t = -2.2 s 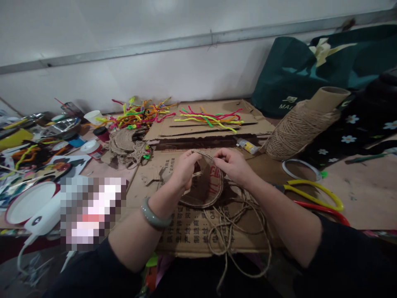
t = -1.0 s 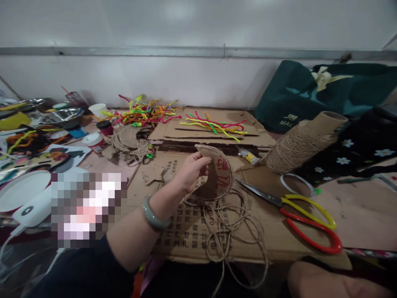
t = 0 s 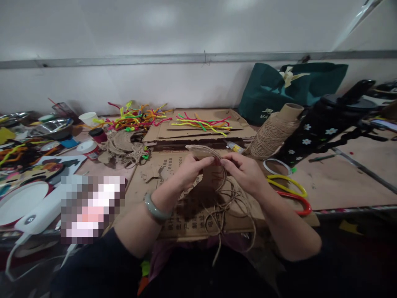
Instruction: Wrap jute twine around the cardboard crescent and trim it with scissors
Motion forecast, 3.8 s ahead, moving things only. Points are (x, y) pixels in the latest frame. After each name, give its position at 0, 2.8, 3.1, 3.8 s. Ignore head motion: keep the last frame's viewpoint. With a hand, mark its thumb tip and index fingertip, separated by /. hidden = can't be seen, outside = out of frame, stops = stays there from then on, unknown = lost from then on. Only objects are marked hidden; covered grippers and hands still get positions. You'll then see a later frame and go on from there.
twine-edged cardboard crescent with red print: (212, 174) (233, 189) (235, 187) (231, 195)
right hand: (223, 159)/(220, 164) (235, 198)/(231, 192) (237, 197)/(232, 189) (233, 201)/(229, 196)

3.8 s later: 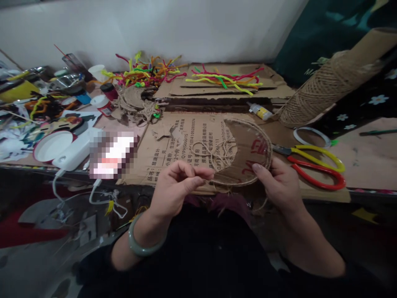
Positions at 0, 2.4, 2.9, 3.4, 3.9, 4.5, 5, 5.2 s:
twine-edged cardboard crescent with red print: (251, 153) (204, 181) (204, 181) (209, 170) (211, 163) (211, 158) (216, 109) (216, 105)
scissors with red and yellow handles: (290, 154) (261, 209) (250, 198) (260, 183) (252, 167) (261, 156) (260, 99) (257, 111)
left hand: (207, 175)/(191, 179) (204, 168)/(205, 169) (204, 168)/(203, 165) (210, 149)/(208, 148) (206, 139)/(205, 139) (207, 134)/(205, 134) (212, 75)/(210, 83) (215, 87)/(210, 92)
right hand: (250, 163)/(246, 159) (252, 226)/(255, 200) (247, 223)/(252, 196) (257, 207)/(259, 179) (247, 191)/(248, 166) (252, 175)/(254, 157) (248, 117)/(251, 100) (243, 126)/(245, 111)

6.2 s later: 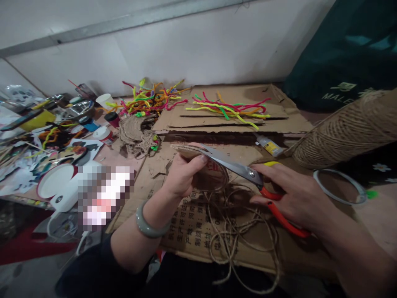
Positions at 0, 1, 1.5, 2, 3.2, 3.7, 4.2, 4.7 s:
twine-edged cardboard crescent with red print: (211, 169) (232, 175) (212, 167) (206, 167) (205, 169) stops
scissors with red and yellow handles: (258, 178) (257, 184) (268, 181) (257, 182) stops
left hand: (211, 155)/(204, 151) (236, 166)/(232, 162) (209, 159)/(205, 153) (203, 155)/(198, 141) (201, 155)/(196, 145) (200, 155)/(197, 148) stops
right hand: (249, 198)/(249, 170) (240, 191)/(239, 172) (253, 195)/(252, 169) (248, 201)/(245, 173) (246, 199)/(243, 175) (246, 201)/(243, 174) (248, 200)/(245, 174) (247, 201)/(248, 174)

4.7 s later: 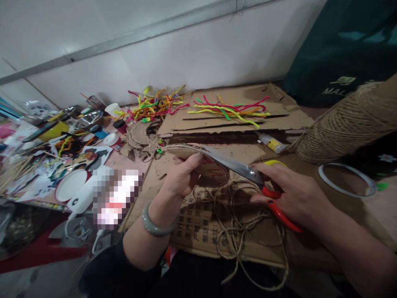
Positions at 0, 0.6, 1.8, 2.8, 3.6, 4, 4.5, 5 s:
left hand: (204, 153)/(200, 149) (204, 154)/(201, 149) (214, 159)/(209, 156) (214, 159)/(210, 159) (216, 161)/(210, 157) (215, 162)/(209, 154) (219, 169)/(216, 168) (219, 170)/(216, 170)

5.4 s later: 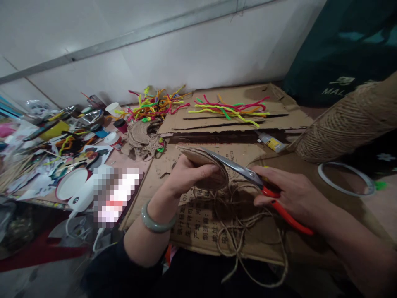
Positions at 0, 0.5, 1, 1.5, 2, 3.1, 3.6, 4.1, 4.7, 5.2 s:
twine-edged cardboard crescent with red print: (211, 169) (209, 169) (209, 164) (210, 165) (210, 166) (212, 166) (211, 164) (211, 163) (231, 172) (222, 165)
scissors with red and yellow handles: (257, 180) (258, 180) (265, 177) (257, 177) (256, 177) (257, 175) (257, 176) (262, 174) (258, 177) (277, 166)
left hand: (221, 168)/(218, 169) (220, 172)/(219, 172) (218, 166)/(214, 161) (216, 159)/(211, 161) (215, 159)/(210, 154) (219, 158)/(212, 153) (216, 158)/(211, 153) (214, 154)/(209, 149) unknown
right hand: (250, 196)/(243, 172) (252, 198)/(245, 172) (255, 191)/(247, 168) (251, 197)/(246, 169) (250, 196)/(244, 168) (250, 192)/(246, 168) (249, 194)/(246, 168) (251, 187)/(249, 164) (246, 184)/(242, 167) (261, 182)/(260, 157)

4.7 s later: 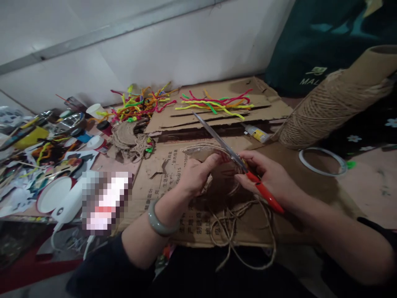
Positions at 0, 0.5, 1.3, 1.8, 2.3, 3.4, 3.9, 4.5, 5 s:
twine-edged cardboard crescent with red print: (218, 166) (209, 159) (190, 145) (190, 146) (190, 146) (192, 145) stops
scissors with red and yellow handles: (244, 167) (260, 155) (247, 164) (246, 162) (247, 163) (249, 169) (249, 166) (246, 166) (252, 158)
right hand: (233, 175)/(229, 159) (247, 172)/(245, 148) (239, 180)/(237, 157) (238, 180)/(237, 156) (239, 180)/(237, 157) (242, 180)/(231, 162) (241, 178)/(233, 160) (238, 181)/(234, 162) (242, 168)/(239, 150)

